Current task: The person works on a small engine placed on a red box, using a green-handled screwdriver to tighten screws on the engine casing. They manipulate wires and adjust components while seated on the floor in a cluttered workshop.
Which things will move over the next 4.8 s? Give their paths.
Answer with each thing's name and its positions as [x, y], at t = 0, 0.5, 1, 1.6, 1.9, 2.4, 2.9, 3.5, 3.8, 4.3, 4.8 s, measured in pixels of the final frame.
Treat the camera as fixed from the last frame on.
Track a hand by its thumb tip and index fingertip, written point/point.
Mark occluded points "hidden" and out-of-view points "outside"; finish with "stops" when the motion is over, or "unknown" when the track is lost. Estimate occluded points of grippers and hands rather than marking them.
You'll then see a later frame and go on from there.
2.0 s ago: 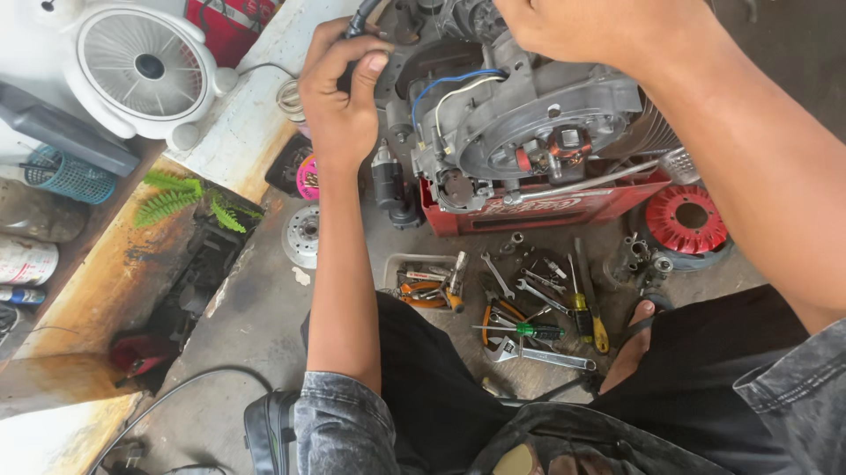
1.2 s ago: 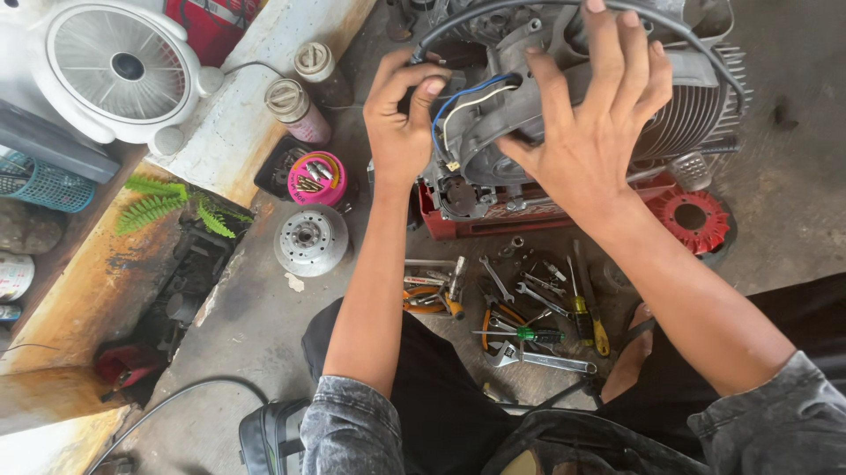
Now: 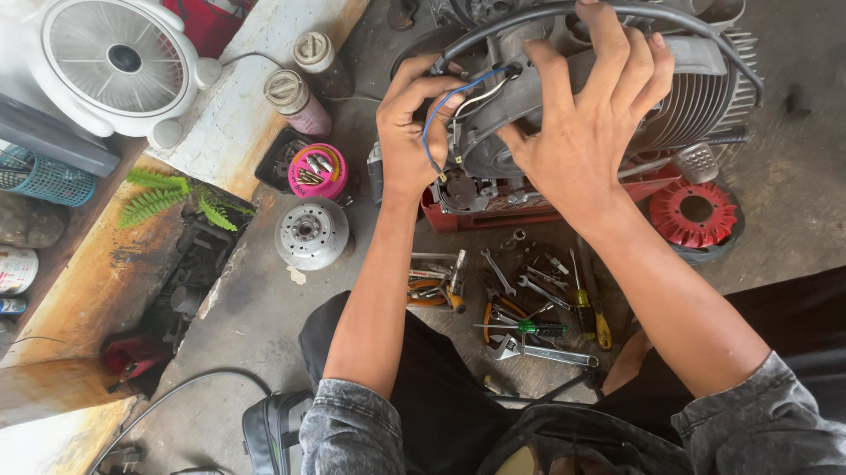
black ignition coil with thick cable: [447, 55] [454, 72] [456, 76] [462, 73] [468, 65] stops
left hand: [458, 87]/[466, 89] [459, 100]/[472, 107] [409, 67]/[423, 72] [450, 72]/[467, 79] [439, 76]/[467, 92] [448, 72]/[478, 85] [450, 74]/[470, 92] [465, 79]/[466, 95] [448, 73]/[470, 91] [451, 80]/[482, 92] [460, 78]/[475, 93]
right hand: [500, 96]/[537, 47] [501, 100]/[540, 46] [509, 103]/[524, 21] [492, 91]/[524, 27] [496, 102]/[523, 26] [493, 95]/[526, 24] [497, 99]/[526, 26] [502, 110]/[526, 27] [498, 108]/[527, 27] [500, 111]/[526, 27] [503, 114]/[526, 28]

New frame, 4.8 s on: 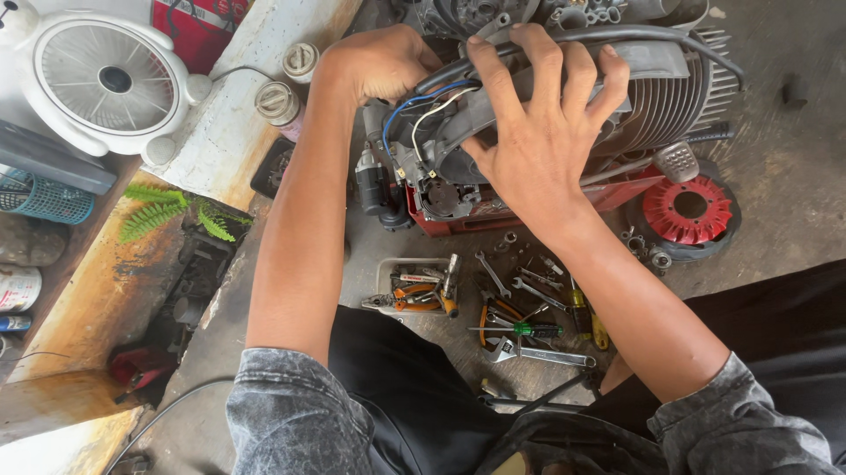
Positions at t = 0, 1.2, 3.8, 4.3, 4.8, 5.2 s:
black ignition coil with thick cable: [436, 77] [436, 78] hidden hidden hidden [416, 121]
left hand: [430, 90]/[447, 103] [446, 90]/[467, 79] [389, 107]/[412, 103] unknown

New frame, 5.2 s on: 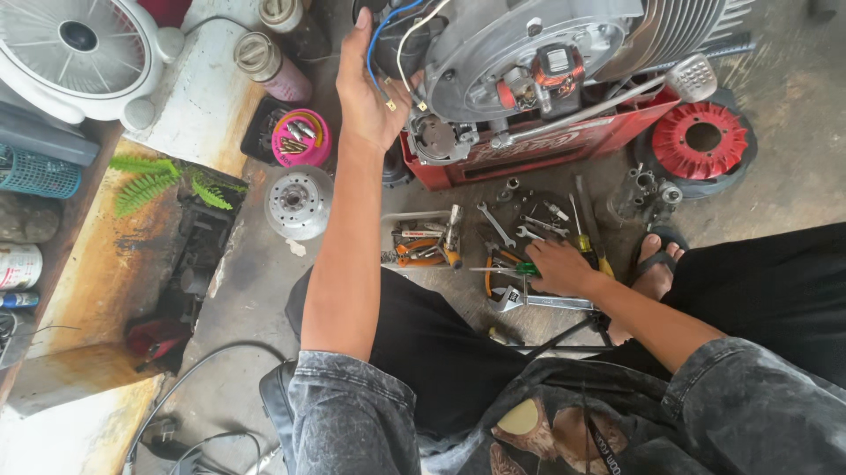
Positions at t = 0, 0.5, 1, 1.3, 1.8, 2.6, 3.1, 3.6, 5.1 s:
green-handled screwdriver: [524, 269] [572, 244] [664, 146] [665, 139] [633, 158] hidden [618, 150] [610, 146] [620, 168]
left hand: [366, 17]/[395, 24] [367, 8]/[407, 16] [367, 9]/[411, 9] [369, 9]/[413, 2] [370, 7]/[416, 5] [373, 4]/[412, 7] [374, 2]/[422, 8] [374, 8]/[408, 16] [378, 11]/[417, 0]
right hand: [533, 281]/[530, 257] [548, 253]/[541, 256] [533, 188]/[522, 182] [531, 184]/[518, 176] [499, 209]/[520, 189] [497, 210]/[504, 205] [539, 181]/[483, 193] [548, 168]/[519, 210] [514, 209]/[523, 213]

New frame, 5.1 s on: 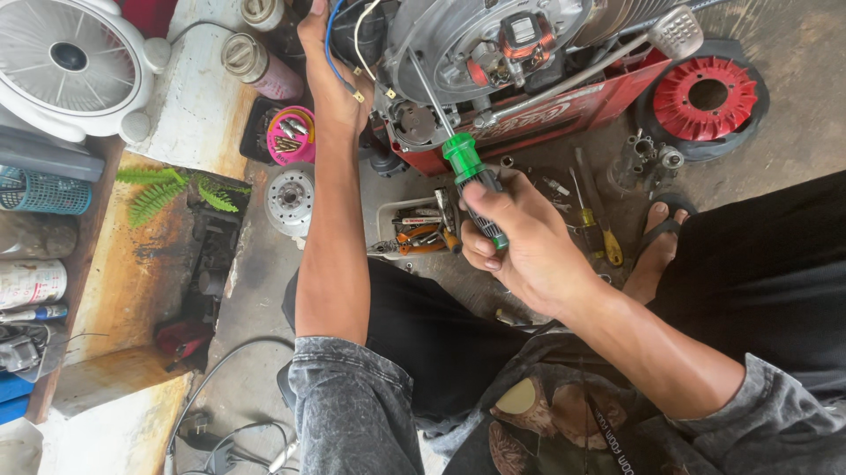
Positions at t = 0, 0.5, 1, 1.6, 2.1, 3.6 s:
left hand: [319, 1]/outside [321, 1]/[350, 4] [322, 3]/[352, 10] outside/[356, 2] [310, 1]/outside [314, 2]/[318, 38]
right hand: [470, 190]/[484, 194] [490, 169]/[445, 188] [493, 163]/[438, 191] [496, 163]/[448, 188] [490, 167]/[473, 197] [502, 148]/[462, 174]

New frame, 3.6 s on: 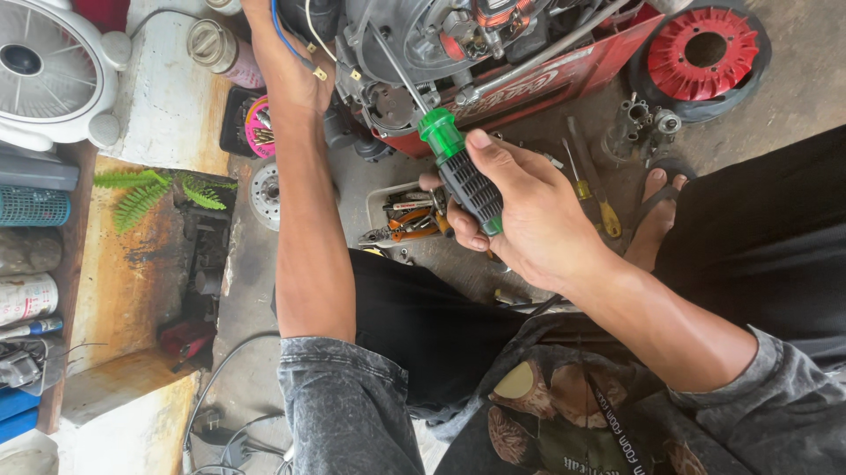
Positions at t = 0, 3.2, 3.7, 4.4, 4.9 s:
green-handled screwdriver: [438, 127] [435, 127] [468, 151] [591, 142] [645, 102]
right hand: [477, 131]/[438, 162] [455, 135]/[454, 164] [493, 169]/[493, 183] [619, 167]/[610, 124] [663, 126]/[668, 96]

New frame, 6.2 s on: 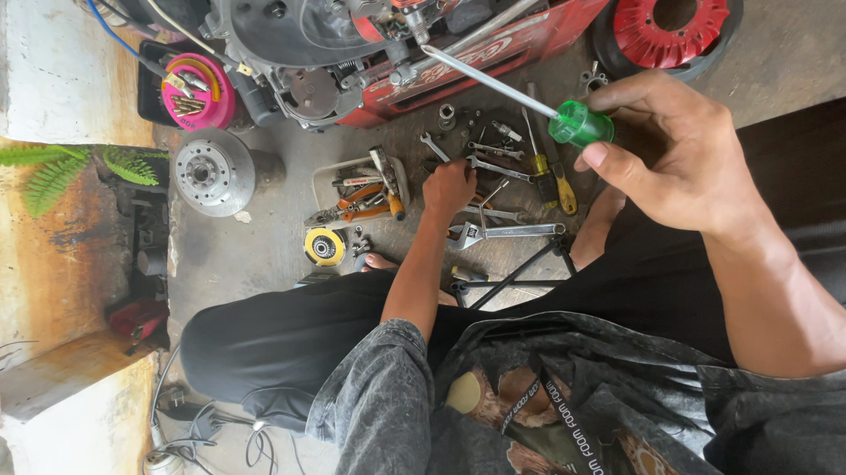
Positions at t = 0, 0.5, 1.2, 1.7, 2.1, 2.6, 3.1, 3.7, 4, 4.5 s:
left hand: [472, 172]/[465, 181] [472, 170]/[471, 155] [480, 191]/[487, 159] [484, 189]/[487, 158] [483, 198]/[485, 160] [483, 203]/[484, 161] [483, 199]/[485, 160] [491, 195]/[486, 160] stops

